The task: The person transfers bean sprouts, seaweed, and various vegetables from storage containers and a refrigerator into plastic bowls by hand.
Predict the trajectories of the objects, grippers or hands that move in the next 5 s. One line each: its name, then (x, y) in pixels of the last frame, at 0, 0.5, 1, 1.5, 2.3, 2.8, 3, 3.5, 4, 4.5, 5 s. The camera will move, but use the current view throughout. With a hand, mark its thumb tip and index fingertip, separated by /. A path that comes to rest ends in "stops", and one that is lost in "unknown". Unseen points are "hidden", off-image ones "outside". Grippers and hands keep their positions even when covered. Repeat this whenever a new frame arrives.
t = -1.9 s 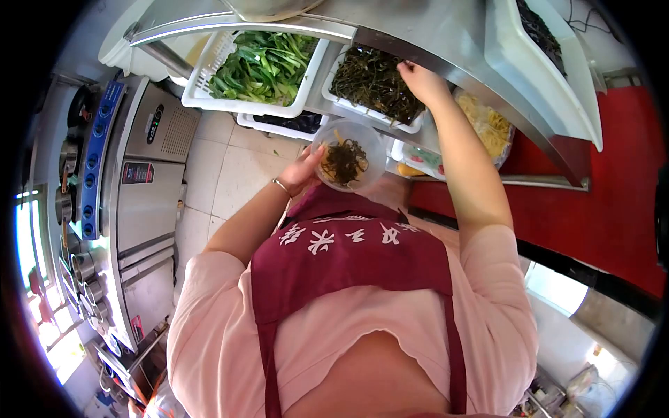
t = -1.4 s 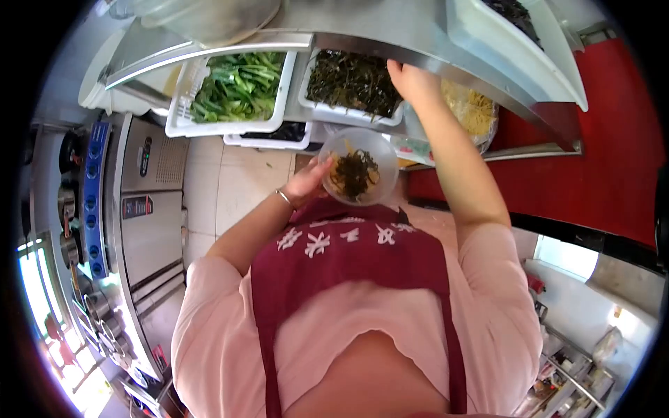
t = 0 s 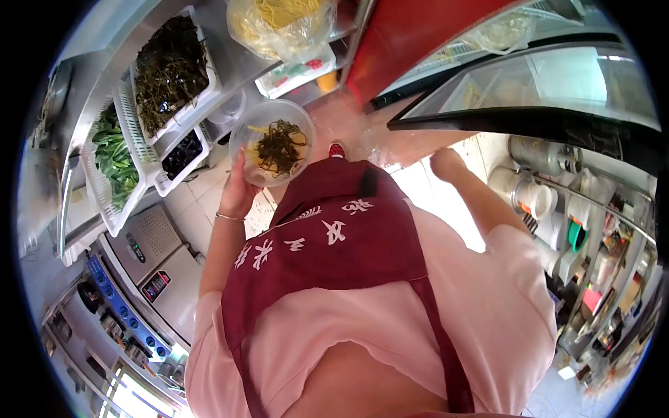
clear plastic bowl: (273, 143) (334, 161) (443, 133) (503, 100) (522, 93) (539, 88) (539, 86) (540, 82) (542, 81) (537, 81) (536, 80)
glass refrigerator door: (533, 92) (562, 129) (625, 119) stops
white tofu slice: hidden hidden hidden hidden hidden hidden hidden (537, 21) (537, 90) (532, 90) (531, 90)
left hand: (244, 152)/(257, 143) (301, 154)/(311, 145) (419, 116)/(422, 116) (496, 79)/(484, 79) (515, 73)/(506, 74) (531, 72)/(521, 69) (531, 71)/(521, 68) (532, 67)/(521, 63) (537, 65)/(523, 60) (530, 67)/(517, 62) (529, 67)/(516, 61)
right hand: (440, 161)/(442, 159) (487, 176)/(491, 172) (526, 131)/(526, 123) (537, 24)/(536, 19) (530, 18)/(528, 13) (522, 12)/(519, 7) (528, 14)/(524, 8) (543, 26)/(536, 15) (543, 22)/(540, 18) (516, 3)/outside (521, 7)/outside

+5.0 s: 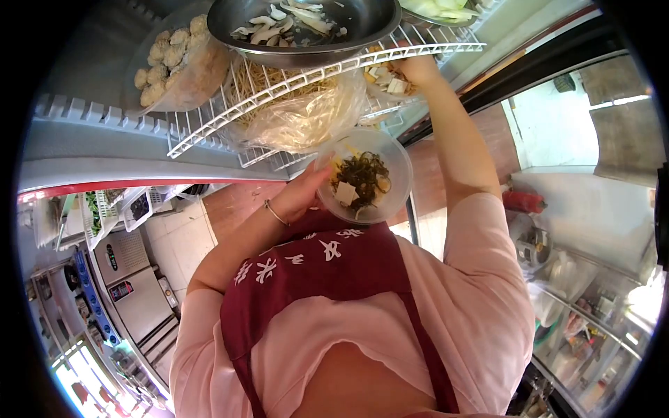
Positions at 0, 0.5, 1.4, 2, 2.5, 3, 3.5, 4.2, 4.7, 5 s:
clear plastic bowl: (364, 176) (370, 176) (298, 177) (293, 165) (312, 171) (311, 176) (306, 179) (266, 186) (237, 193) (238, 193)
white tofu slice: (346, 193) (351, 193) (290, 207) (288, 199) (305, 207) (305, 210) (298, 212) hidden hidden hidden
golden fish tofu pieces: (397, 69) (400, 68) (280, 202) (276, 191) (294, 198) (294, 201) (287, 205) (256, 223) (231, 229) (232, 228)
handful of mushroom slices: (270, 29) (270, 29) (271, 30) outside (308, 154) (297, 160) (289, 162) (261, 170) (233, 178) (237, 179)
pale winter melon slice: hidden hidden outside outside outside outside outside (258, 204) (229, 212) (233, 210)
handful of meatballs: hidden hidden hidden hidden hidden hidden hidden (151, 62) (146, 49) (132, 148)
left hand: (329, 164)/(335, 154) (335, 163)/(341, 152) (249, 182)/(260, 157) (236, 170)/(257, 145) (249, 173)/(273, 150) (251, 176)/(275, 152) (246, 178)/(271, 154) (212, 189)/(237, 168) (188, 195)/(215, 173) (194, 188)/(223, 169)
right hand: (393, 59)/(394, 47) (399, 75)/(397, 59) (285, 35)/(264, 24) outside/(266, 2) outside outside outside (155, 66)/(135, 53) (149, 58)/(147, 41) (139, 151)/(128, 136)

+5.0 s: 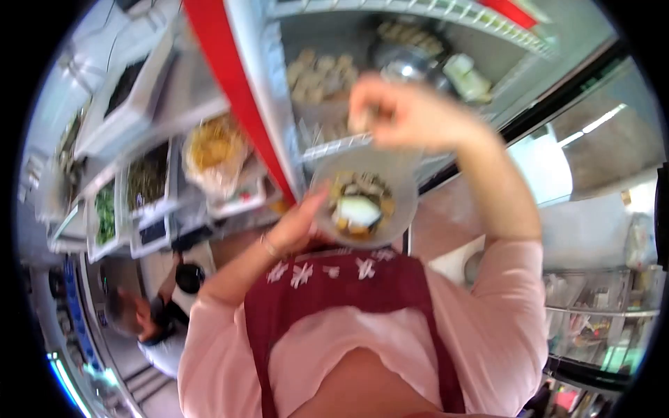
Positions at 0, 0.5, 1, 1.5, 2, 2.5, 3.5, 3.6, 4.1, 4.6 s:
clear plastic bowl: (364, 198) (369, 193) (364, 195) (365, 195) (367, 204) (364, 207) (382, 184) (383, 182) (375, 179) (377, 189)
golden fish tofu pieces: (350, 228) (352, 223) (348, 225) (349, 225) (349, 234) (346, 236) (362, 215) (362, 213) hidden hidden
pale winter melon slice: (359, 210) (363, 206) (356, 209) (359, 209) (357, 216) (354, 219) (373, 197) (375, 194) (372, 190) (364, 194)
handful of meatballs: (362, 119) (369, 185) (364, 185) (367, 186) (367, 194) (363, 199) (384, 175) (385, 173) (360, 165) (374, 179)
bunch of enoki mushrooms: hidden hidden hidden hidden hidden hidden (571, 27) (545, 42) (363, 193) (363, 205)
small cluster of enoki strands: hidden hidden hidden hidden hidden hidden outside outside outside (408, 45)
left hand: (328, 186)/(341, 180) (333, 176)/(353, 179) (327, 178)/(352, 180) (329, 180)/(353, 183) (329, 185)/(353, 189) (328, 189)/(352, 192) (338, 165)/(362, 169) (338, 162)/(362, 166) (334, 162)/(359, 167) (336, 175)/(358, 179)
right hand: (373, 124)/(364, 109) outside unknown

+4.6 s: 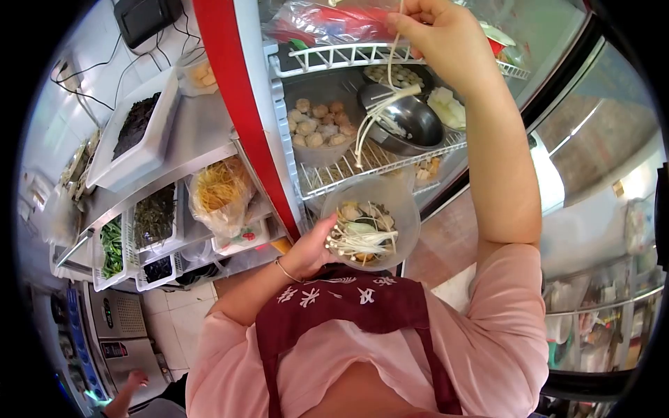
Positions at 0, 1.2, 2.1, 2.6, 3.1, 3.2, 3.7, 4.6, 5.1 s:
clear plastic bowl: (371, 223) (370, 217) (361, 233) (358, 240) (343, 232) (344, 233) (344, 236) (355, 203) (352, 200)
handful of meatballs: (368, 214) (367, 210) hidden hidden (340, 226) (342, 226) (342, 229) hidden hidden
bunch of enoki mushrooms: (361, 238) (359, 234) (353, 244) (350, 249) (340, 245) (341, 245) (342, 248) (354, 209) (344, 200)
small cluster of enoki strands: (385, 102) (416, 146) hidden hidden hidden hidden hidden hidden hidden
handful of bean sprouts: hidden hidden hidden hidden (363, 184) (363, 184) (360, 192) (376, 160) (353, 192)
right hand: (394, 16)/(395, 22) (414, 70)/(401, 71) unknown

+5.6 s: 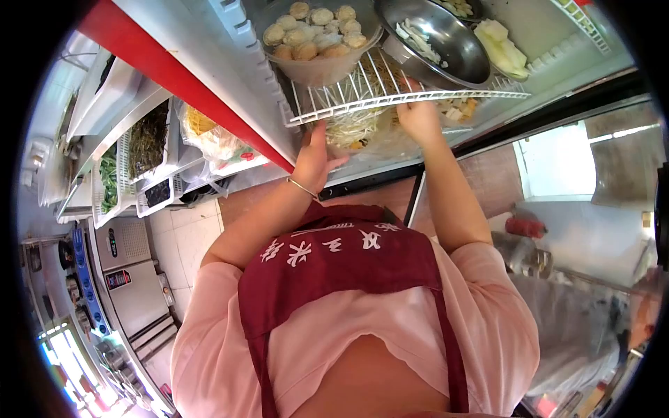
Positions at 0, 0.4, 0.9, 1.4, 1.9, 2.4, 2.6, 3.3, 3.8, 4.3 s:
clear plastic bowl: (358, 124) (360, 126) (360, 135) (350, 167) (354, 189) (332, 220) (306, 232) (185, 217) (163, 208) (147, 222)
glass refrigerator door: (565, 238) (565, 238) (565, 238) (565, 238) (565, 238) (565, 238) (565, 238) (565, 238) (565, 238) (366, 303)
stainless steel bowl: (434, 41) (434, 41) (434, 41) (434, 41) (434, 41) (458, 61) (477, 126) (360, 329) (406, 376) hidden
handful of bean sprouts: (351, 124) (349, 134) (348, 139) (327, 170) (339, 197) (323, 232) (301, 245) (162, 230) (141, 219) (127, 232)
left hand: (325, 118)/(332, 120) (330, 116)/(335, 121) (327, 121)/(348, 128) (321, 154)/(342, 157) (314, 178)/(335, 172) (291, 217)/(301, 198) (264, 229)/(280, 214) (164, 217)/(179, 210) (145, 214)/(159, 207) (134, 232)/(144, 222)
right hand: (392, 92)/(397, 78) (351, 107)/(356, 97) (370, 134)/(361, 118) (363, 159)/(345, 136) (465, 90)/(438, 100) (484, 102)/(476, 111) (492, 191)/(481, 199) (367, 344)/(361, 352) (379, 370)/(370, 372) (257, 219)/(258, 224)

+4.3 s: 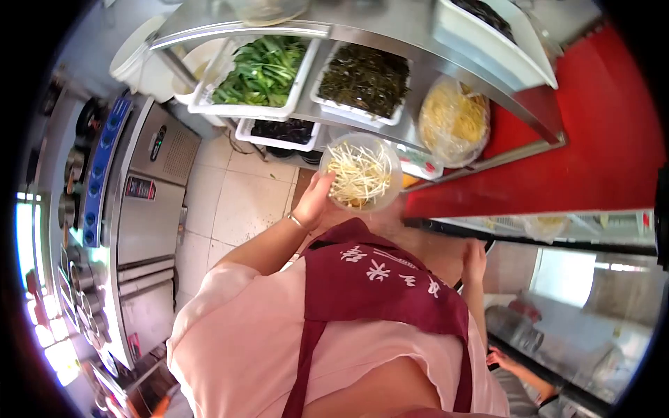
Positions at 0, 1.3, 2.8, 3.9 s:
clear plastic bowl: (361, 172) (266, 202) (316, 148) (452, 209)
glass refrigerator door: (570, 308) hidden (557, 212) (565, 246)
handful of bean sprouts: (359, 172) (265, 201) (313, 132) (441, 221)
green leafy vegetable: hidden (262, 66) (290, 151) (448, 206)
left hand: (331, 171)/(338, 167) (245, 218)/(247, 212) (285, 152)/(289, 148) (441, 191)/(444, 195)
right hand: (474, 240)/(468, 243) (255, 69)/(266, 64) (308, 163)/(301, 150) (485, 237)/(488, 231)

